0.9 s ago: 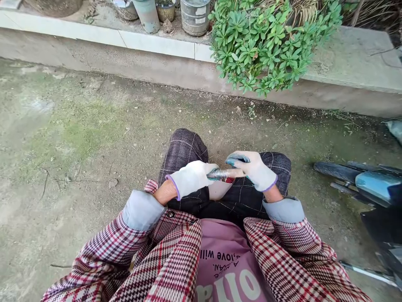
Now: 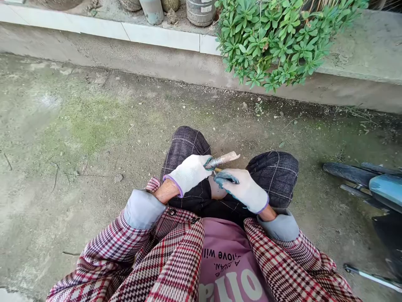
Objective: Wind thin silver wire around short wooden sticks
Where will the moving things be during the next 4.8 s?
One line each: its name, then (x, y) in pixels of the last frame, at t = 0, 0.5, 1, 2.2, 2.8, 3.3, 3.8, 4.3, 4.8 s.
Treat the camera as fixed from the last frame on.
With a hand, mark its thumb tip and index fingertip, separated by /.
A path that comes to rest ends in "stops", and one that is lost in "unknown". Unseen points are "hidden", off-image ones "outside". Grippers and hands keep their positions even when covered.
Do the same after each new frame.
thick wooden stick with wire coil: (214, 163) (214, 162) (218, 172) hidden (216, 168) (209, 154) (216, 164) (218, 173) (214, 163)
thin silver wire strand: hidden hidden hidden hidden hidden (214, 163) (219, 164) (223, 165) hidden
left hand: (212, 167)/(212, 169) (215, 169)/(215, 170) (216, 176)/(216, 176) unknown
right hand: (220, 180)/(214, 181) (223, 168)/(221, 169) (230, 161)/(226, 163) (229, 162)/(228, 164) (229, 164)/(226, 167) (218, 170)/(214, 172) (228, 160)/(224, 160) (231, 163)/(224, 162) (223, 175)/(215, 175)

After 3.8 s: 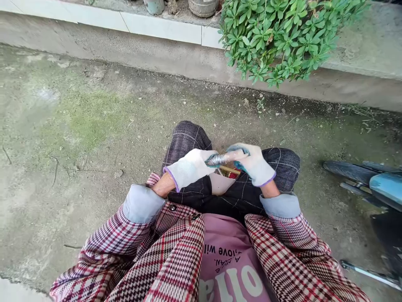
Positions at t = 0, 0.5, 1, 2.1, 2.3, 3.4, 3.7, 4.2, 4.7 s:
thick wooden stick with wire coil: (217, 159) (219, 168) (215, 158) (211, 151) (215, 163) (213, 157) (217, 160) (220, 168) (217, 164)
left hand: (216, 165)/(214, 167) (208, 167)/(210, 168) (204, 160)/(206, 160) (208, 157)/(208, 157) (206, 165)/(207, 164) (205, 160)/(206, 159) (215, 163)/(214, 164) (213, 167)/(214, 168) (209, 164)/(209, 165)
right hand: (229, 155)/(225, 155) (232, 158)/(225, 158) (223, 170)/(216, 171) (221, 173)/(215, 173) (228, 165)/(220, 166) (222, 172)/(215, 173) (228, 156)/(223, 157) (229, 156)/(224, 157) (231, 159)/(225, 160)

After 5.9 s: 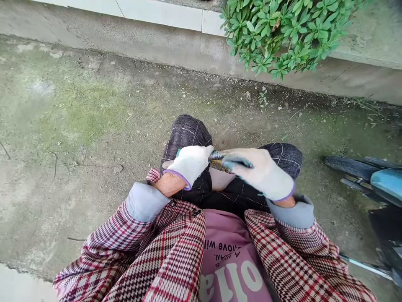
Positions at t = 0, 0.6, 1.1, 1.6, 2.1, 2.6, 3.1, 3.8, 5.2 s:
thick wooden stick with wire coil: (216, 155) (215, 153) (213, 151) (214, 150) (219, 162) (211, 148) (216, 144) (146, 115) (133, 110)
thin wooden stick with wire coil: hidden hidden hidden hidden hidden hidden (233, 156) (233, 131) (221, 146)
left hand: (208, 159)/(208, 157) (208, 156)/(208, 156) (212, 155)/(210, 159) (216, 157)/(213, 160) (210, 162)/(211, 167) (199, 150)/(202, 149) (217, 153)/(217, 150) (171, 121)/(171, 116) (155, 105)/(157, 117)
right hand: (229, 164)/(221, 163) (224, 166)/(216, 166) (222, 166)/(216, 166) (223, 157)/(219, 159) (229, 153)/(226, 155) (223, 153)/(217, 155) (235, 146)/(230, 143) (226, 140)/(228, 140) (227, 146)/(221, 151)

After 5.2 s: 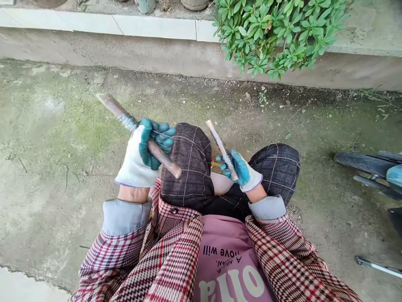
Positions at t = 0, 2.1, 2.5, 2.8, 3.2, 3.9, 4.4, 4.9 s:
thick wooden stick with wire coil: (131, 123) (232, 111) (239, 98) (234, 89) (236, 90) (229, 77) (235, 67) (237, 75)
thin wooden stick with wire coil: (221, 149) (241, 116) (242, 115) (245, 114) (246, 116) (246, 102) (251, 108) (243, 103)
thin silver wire strand: hidden hidden hidden hidden (245, 94) (248, 79) (252, 84) (252, 90)
left hand: (151, 116)/(154, 128) (226, 118)/(227, 120) (240, 110)/(239, 109) (237, 99)/(235, 98) (239, 100)/(236, 99) (241, 84)/(237, 83) (251, 73)/(244, 83) (252, 84)/(241, 88)
right hand: (227, 150)/(221, 155) (246, 113)/(245, 116) (250, 102)/(251, 107) (244, 103)/(245, 106) (246, 104)/(249, 108) (256, 86)/(259, 90) (255, 90)/(256, 89) (254, 89)/(255, 92)

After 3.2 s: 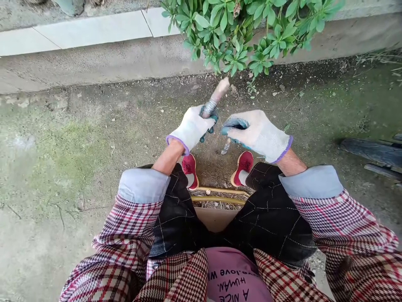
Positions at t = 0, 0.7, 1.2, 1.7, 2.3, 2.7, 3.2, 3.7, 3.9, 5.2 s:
thick wooden stick with wire coil: (209, 108) (195, 97) (193, 95) (200, 104) (207, 111) (205, 107) (214, 133) (207, 114) (219, 138) (215, 133)
thin wooden stick with wire coil: (226, 147) (222, 132) (228, 143) (218, 135) (229, 144) (228, 135) (223, 137) hidden hidden hidden
thin silver wire strand: (219, 119) (218, 102) (223, 112) (226, 119) (229, 121) (226, 121) (227, 123) (227, 125) (227, 126) hidden
left hand: (216, 119)/(212, 119) (212, 104)/(208, 102) (217, 103)/(213, 110) (222, 116)/(211, 117) (228, 119)/(218, 124) (228, 115)/(213, 121) (205, 135)/(206, 139) (204, 122)/(205, 123) (211, 141)/(211, 144) (204, 132)/(205, 135)
right hand: (224, 131)/(228, 136) (231, 111)/(236, 114) (230, 117)/(231, 115) (229, 116)/(231, 118) (234, 118)/(239, 122) (232, 121)/(236, 122) (229, 132)/(228, 135) (216, 135)/(219, 137) (230, 121)/(232, 122) (227, 126)/(227, 132)

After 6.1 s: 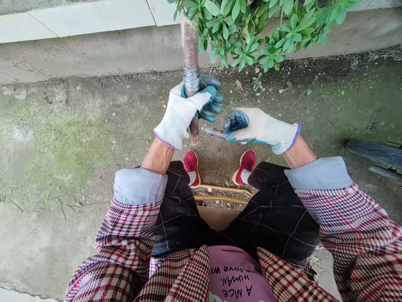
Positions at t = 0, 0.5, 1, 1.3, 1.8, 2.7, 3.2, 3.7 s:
thick wooden stick with wire coil: (192, 81) (157, 62) (170, 63) (175, 63) (167, 61) (147, 54) (96, 63) (91, 75)
thin wooden stick with wire coil: (217, 133) (215, 122) (197, 123) (202, 125) (228, 133) (231, 135) (238, 137) (239, 118)
thin silver wire strand: hidden hidden hidden hidden hidden (222, 87) (202, 83) (208, 80)
left hand: (219, 95)/(221, 87) (193, 71)/(190, 70) (200, 76)/(200, 75) (207, 77)/(207, 77) (202, 76)/(201, 78) (171, 60)/(174, 65) (113, 56)/(123, 62) (104, 59)/(112, 64)
right hand: (227, 140)/(229, 131) (237, 132)/(232, 129) (235, 125)/(234, 116) (226, 124)/(220, 112) (226, 117)/(231, 122) (248, 104)/(247, 106) (256, 100)/(257, 103) (276, 92)/(272, 96)

